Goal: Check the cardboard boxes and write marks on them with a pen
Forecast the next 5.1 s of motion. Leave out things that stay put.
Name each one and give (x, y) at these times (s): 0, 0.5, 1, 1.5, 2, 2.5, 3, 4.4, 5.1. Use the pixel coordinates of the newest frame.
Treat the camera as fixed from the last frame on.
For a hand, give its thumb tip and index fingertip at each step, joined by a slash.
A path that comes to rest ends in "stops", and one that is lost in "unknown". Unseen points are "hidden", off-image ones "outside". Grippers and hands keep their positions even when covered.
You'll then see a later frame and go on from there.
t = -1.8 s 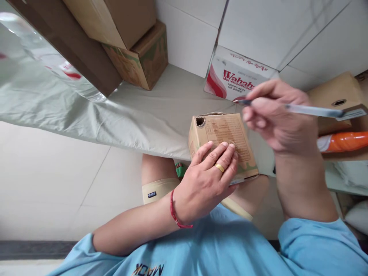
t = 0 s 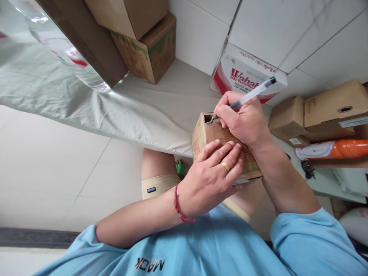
cardboard box with green print: (224, 146) (229, 143) (232, 146) (233, 146) (232, 148) (232, 148) (230, 148) (233, 150) (176, 136)
pen: (243, 100) (292, 94) (267, 129) (257, 141) stops
black smartphone: (304, 172) (304, 172) (304, 172) (293, 164) (289, 166) (290, 164) (295, 156) (284, 162) (306, 172)
left hand: (247, 183)/(243, 159) (244, 182)/(245, 158) (243, 181)/(242, 163) (229, 181)/(240, 172) (212, 182)/(221, 173) (212, 182)/(222, 172) (220, 182)/(229, 172) (217, 189)/(222, 176) (118, 153)/(126, 146)
right hand: (217, 108)/(221, 117) (259, 80)/(255, 80) (246, 143)/(248, 138) (271, 163)/(290, 170) (273, 165)/(287, 173) unknown

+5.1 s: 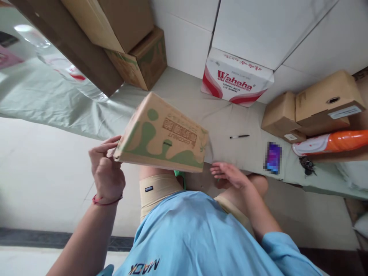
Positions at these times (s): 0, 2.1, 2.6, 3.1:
cardboard box with green print: (164, 136) hidden (279, 120) (317, 90)
left hand: (107, 152)/(116, 146) (189, 146)/(191, 142) stops

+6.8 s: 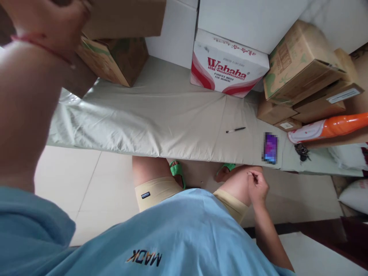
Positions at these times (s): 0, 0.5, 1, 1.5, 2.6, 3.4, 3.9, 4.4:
plain brown cardboard box: hidden (188, 71) (212, 92) (209, 97) (204, 142) (211, 156) (196, 162) (208, 160)
right hand: (250, 173)/(249, 172) (238, 166)/(238, 165) (247, 159)/(247, 159) (234, 105)/(229, 108) (231, 182)/(242, 163) (239, 168)/(230, 162) (224, 187)/(225, 170) (243, 174)/(232, 164)

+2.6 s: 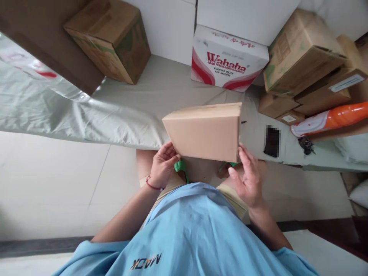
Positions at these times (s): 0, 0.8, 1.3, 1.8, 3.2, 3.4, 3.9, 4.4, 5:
pen: (244, 122) (244, 122) (244, 122) (244, 122) (244, 122) (244, 122) (235, 125) (280, 131) (314, 146)
plain brown cardboard box: (204, 133) (211, 147) (197, 153) (208, 151) (205, 146) (221, 145) (224, 153) (223, 148) (225, 143)
left hand: (182, 155)/(174, 141) (179, 152)/(176, 148) (157, 147)/(166, 145) (181, 165)/(175, 155) (205, 167)/(196, 144) (219, 169)/(218, 154) (224, 178)/(242, 169) (228, 169)/(236, 162) (229, 165)/(246, 157)
right hand: (231, 170)/(240, 149) (239, 158)/(231, 154) (224, 176)/(225, 160) (242, 163)/(233, 155) (231, 154)/(229, 155) (230, 153)/(230, 153) (241, 127)/(240, 119) (268, 126)/(268, 128) (283, 147)/(272, 153)

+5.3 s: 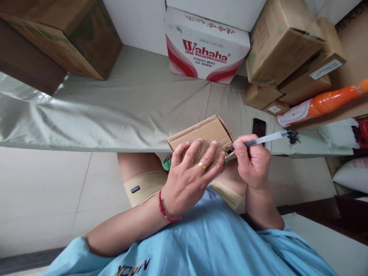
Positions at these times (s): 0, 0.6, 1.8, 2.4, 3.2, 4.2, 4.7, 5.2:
pen: hidden (246, 142) (244, 141) (241, 145) (249, 136) (224, 128) stops
black smartphone: (259, 127) (259, 127) (259, 127) (259, 127) (259, 127) (260, 129) (258, 138) (232, 128)
plain brown cardboard box: (202, 141) (203, 141) (202, 142) (202, 142) (202, 140) (199, 127) (195, 131) (195, 131)
left hand: (209, 164)/(223, 155) (208, 164)/(223, 155) (208, 164)/(223, 155) (208, 165)/(222, 155) (199, 166)/(204, 152) (205, 156)/(199, 135) (195, 160)/(198, 144) (197, 160)/(198, 147)
right hand: (236, 143)/(233, 146) (239, 139)/(237, 143) (241, 138)/(240, 143) (236, 141)/(234, 146) (243, 134)/(242, 138) (250, 136)/(264, 136) (249, 146)/(263, 145) (222, 159)/(247, 130)

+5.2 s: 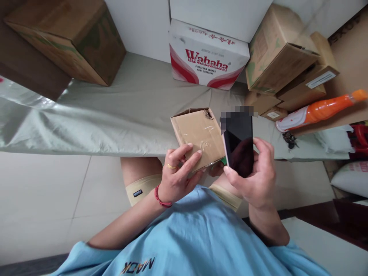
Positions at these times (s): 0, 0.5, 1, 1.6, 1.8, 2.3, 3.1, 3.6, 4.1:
black smartphone: (238, 143) (214, 138) (257, 135) (259, 137) (257, 146) stops
plain brown cardboard box: (198, 138) (188, 137) (197, 139) (158, 145) (151, 148) (191, 158) (239, 107) (245, 106) (244, 96)
left hand: (200, 166)/(201, 154) (199, 167)/(200, 155) (196, 168)/(196, 158) (104, 170)/(118, 165) (123, 159)/(124, 150) (160, 172)/(161, 146) (169, 147)/(170, 145) stops
right hand: (224, 165)/(248, 138) (207, 159)/(234, 133) (246, 143)/(264, 136) (242, 137)/(250, 135) (211, 141)/(208, 136) (219, 161)/(215, 135) (241, 120)/(262, 112) (240, 121)/(262, 112) (238, 108)/(259, 101)

